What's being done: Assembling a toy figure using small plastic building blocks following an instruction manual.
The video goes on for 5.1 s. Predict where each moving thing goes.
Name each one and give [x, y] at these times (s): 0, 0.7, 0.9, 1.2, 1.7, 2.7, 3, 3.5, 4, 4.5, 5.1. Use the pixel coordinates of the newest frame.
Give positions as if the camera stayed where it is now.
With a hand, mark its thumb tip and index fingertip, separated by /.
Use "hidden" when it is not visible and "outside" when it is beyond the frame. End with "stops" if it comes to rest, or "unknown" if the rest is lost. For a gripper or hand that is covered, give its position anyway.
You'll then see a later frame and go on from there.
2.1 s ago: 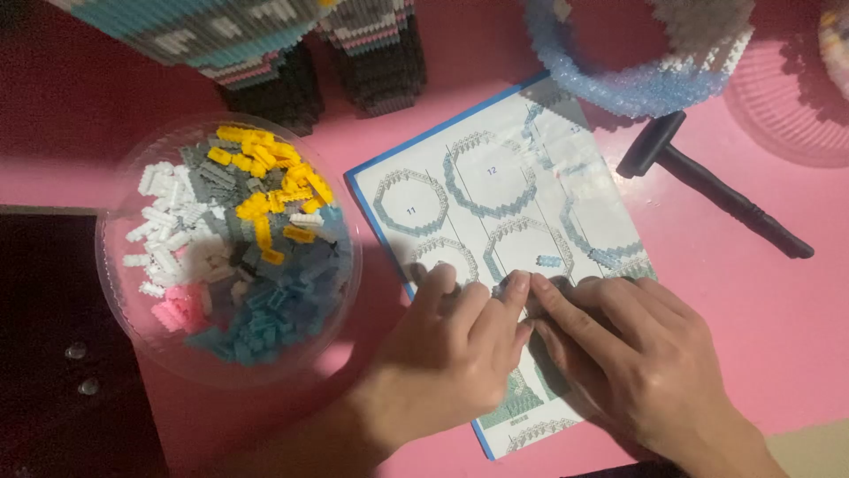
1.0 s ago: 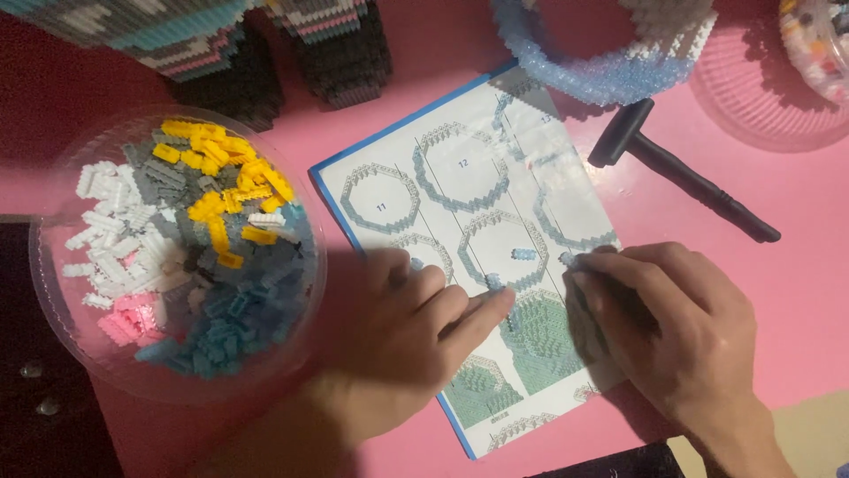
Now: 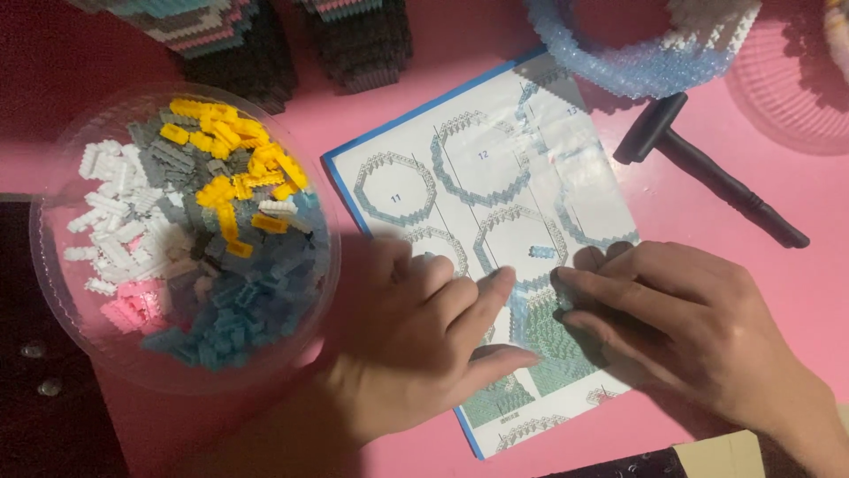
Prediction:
translucent blue block strip: [516, 316] [524, 324] [524, 325] [525, 327] [523, 327] [527, 294] [553, 315] [547, 327] [549, 363] [540, 382] [509, 314]
small translucent blue block: [562, 299] [539, 299] [536, 299] [534, 301] [530, 301] [539, 286] [565, 310] [561, 324] [571, 357] [559, 382] [523, 307]
tiny translucent blue block: [430, 250] [430, 250] [430, 250] [430, 250] [430, 250] [430, 250] [430, 250] [430, 250] [430, 250] [489, 255] [566, 262]
left hand: [540, 359]/[508, 261] [538, 370]/[521, 285] [536, 374]/[521, 290] [536, 375]/[525, 290] [535, 372]/[521, 291] [532, 359]/[522, 289] [526, 344]/[554, 304] [538, 348]/[532, 322] [545, 383]/[532, 358] [548, 404]/[549, 374] [508, 336]/[524, 308]
right hand: [578, 335]/[563, 278] [548, 327]/[542, 284] [545, 330]/[541, 286] [540, 330]/[536, 286] [536, 332]/[531, 293] [551, 316]/[543, 290] [573, 321]/[566, 313] [580, 334]/[568, 330] [571, 300]/[572, 280] [477, 277]/[457, 242] [594, 277]/[579, 260]

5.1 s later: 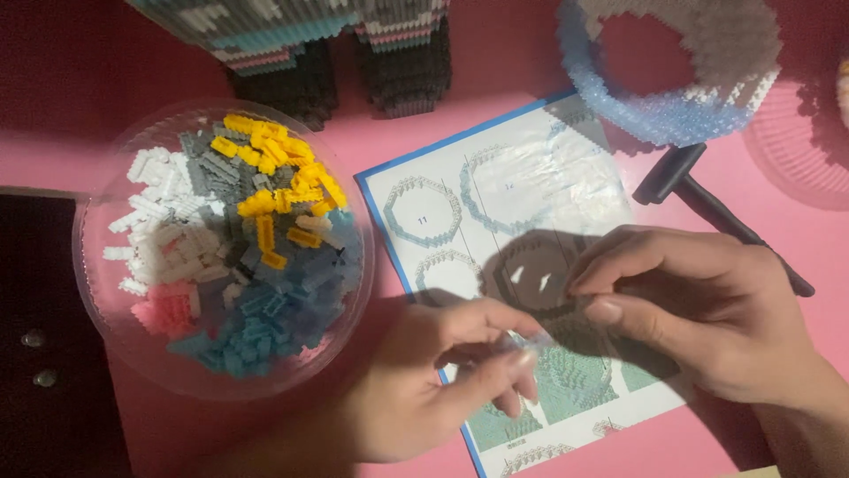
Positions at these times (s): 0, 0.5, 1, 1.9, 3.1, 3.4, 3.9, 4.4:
translucent blue block strip: [523, 347] [509, 319] [507, 312] [504, 325] [502, 333] [504, 334] [496, 338] [497, 347]
small translucent blue block: [539, 341] [520, 312] [518, 306] [520, 323] [519, 329] [521, 333] hidden hidden
tiny translucent blue block: [578, 303] [539, 326] [538, 317] [543, 328] [546, 322] [550, 321] [534, 338] [526, 350]
left hand: [522, 366]/[537, 342] [514, 351]/[523, 319] [503, 342]/[523, 318] [508, 351]/[520, 332] [501, 368]/[514, 348] [505, 367]/[512, 359] [499, 364]/[513, 358] [502, 374]/[512, 363]
right hand: [602, 319]/[589, 301] [557, 338]/[541, 336] [552, 335]/[551, 325] [556, 349]/[550, 328] [556, 349]/[552, 322] [560, 348]/[557, 320] [550, 360]/[548, 336] [545, 378]/[538, 354]

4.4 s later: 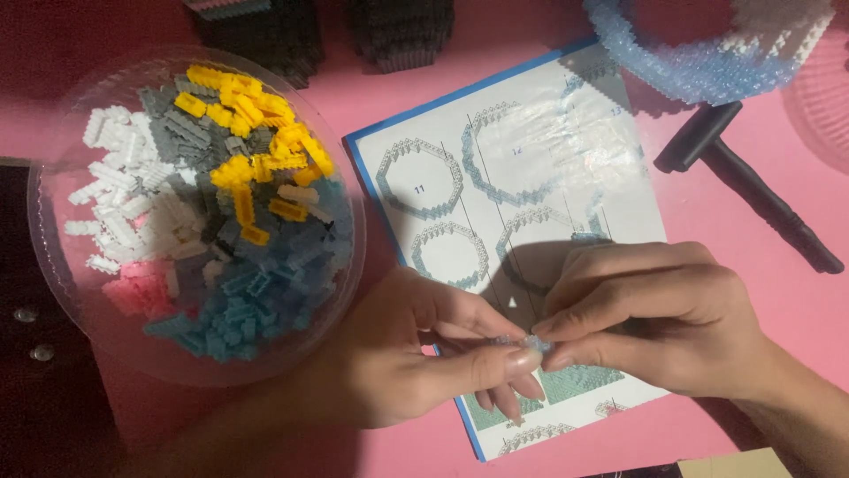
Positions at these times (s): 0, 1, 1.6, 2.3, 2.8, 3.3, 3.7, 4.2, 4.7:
right hand: [558, 371]/[551, 345] [563, 354]/[558, 331] [560, 363]/[549, 345] [557, 362]/[545, 340] [552, 357]/[542, 338] [555, 357]/[548, 332] [553, 355]/[547, 339] [545, 353]/[541, 338] [546, 357]/[540, 342]

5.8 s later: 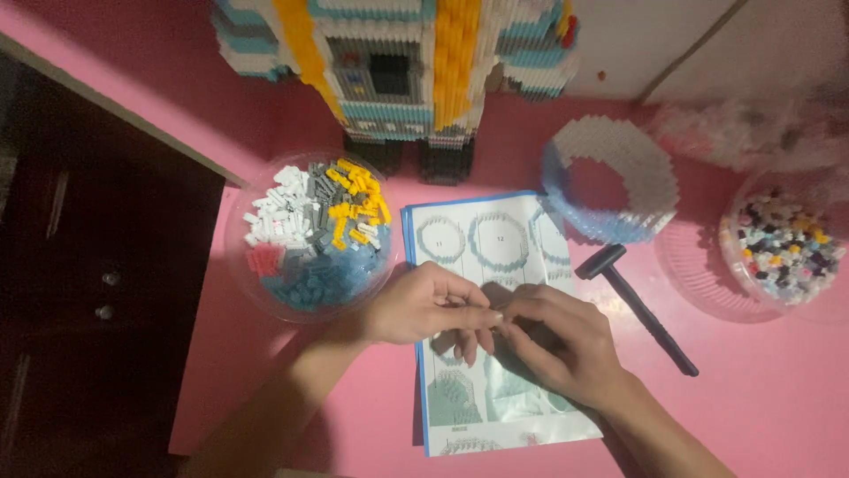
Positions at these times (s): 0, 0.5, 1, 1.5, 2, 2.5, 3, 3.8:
left hand: [490, 320]/[485, 340] [495, 304]/[499, 311] [470, 260]/[475, 282] [475, 286]/[497, 269] [476, 291]/[490, 286] [472, 286]/[491, 283] [471, 285]/[489, 279] [477, 285]/[486, 286]
right hand: [503, 334]/[503, 317] [507, 308]/[505, 302] [506, 290]/[501, 278] [524, 292]/[525, 285] [511, 298]/[502, 284] [518, 290]/[512, 277] [511, 295]/[503, 279] [498, 304]/[500, 284]

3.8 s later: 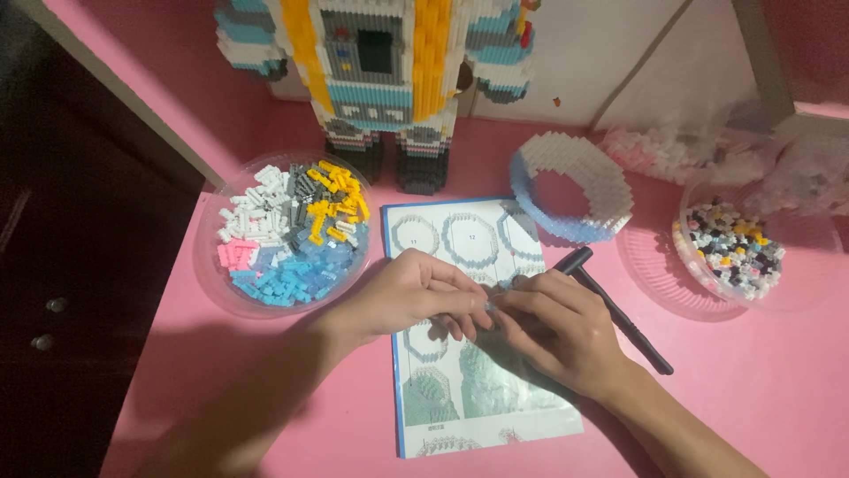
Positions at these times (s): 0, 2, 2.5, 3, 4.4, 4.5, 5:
translucent blue block strip: [483, 305] [474, 276] [478, 278] [458, 297] [478, 334] [482, 335] [486, 336]
left hand: [477, 305]/[484, 309] [466, 279]/[483, 268] [470, 283]/[487, 275] [450, 261]/[468, 255] [461, 356]/[459, 313] [461, 358]/[460, 313] [463, 357]/[466, 319]
right hand: [498, 325]/[499, 304] [515, 405]/[515, 402] outside [462, 330]/[482, 315] [500, 325]/[495, 294] [496, 324]/[491, 299] [494, 323]/[488, 300]

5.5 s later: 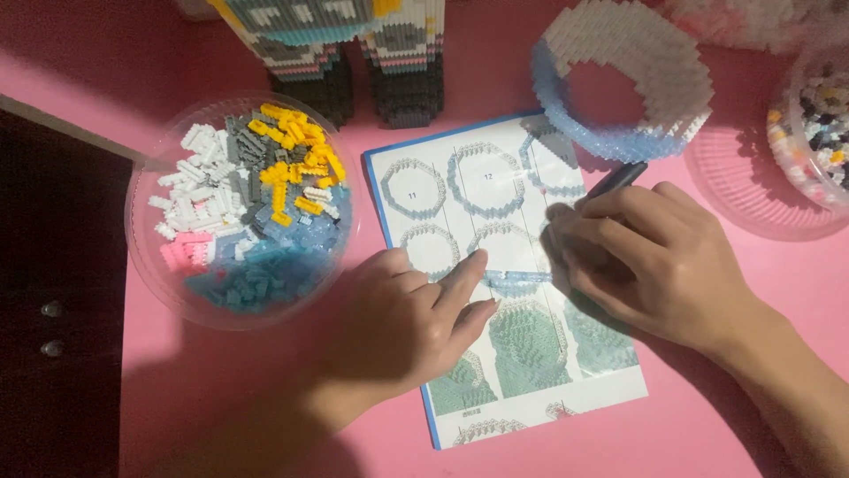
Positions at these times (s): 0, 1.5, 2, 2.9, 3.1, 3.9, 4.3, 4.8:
instruction manual with blue edge: [504, 274] [500, 280] [529, 289] [533, 310] [529, 309] [539, 309] stops
translucent blue block strip: [512, 278] [502, 271] [500, 279] [488, 305] [488, 305] [480, 312] [473, 300] [470, 301]
left hand: [483, 296]/[472, 248] [446, 284]/[464, 264] [446, 282]/[459, 263] [473, 318]/[440, 259] [481, 334]/[423, 279] [474, 337]/[444, 295] [495, 355]/[490, 305] [494, 354]/[485, 297]
right hand: [573, 261]/[570, 229] [426, 474]/[460, 363] [515, 466]/[516, 381] [575, 332]/[624, 245] [570, 326]/[615, 240] [530, 327]/[526, 290] [530, 323]/[530, 297] [528, 323]/[522, 293]

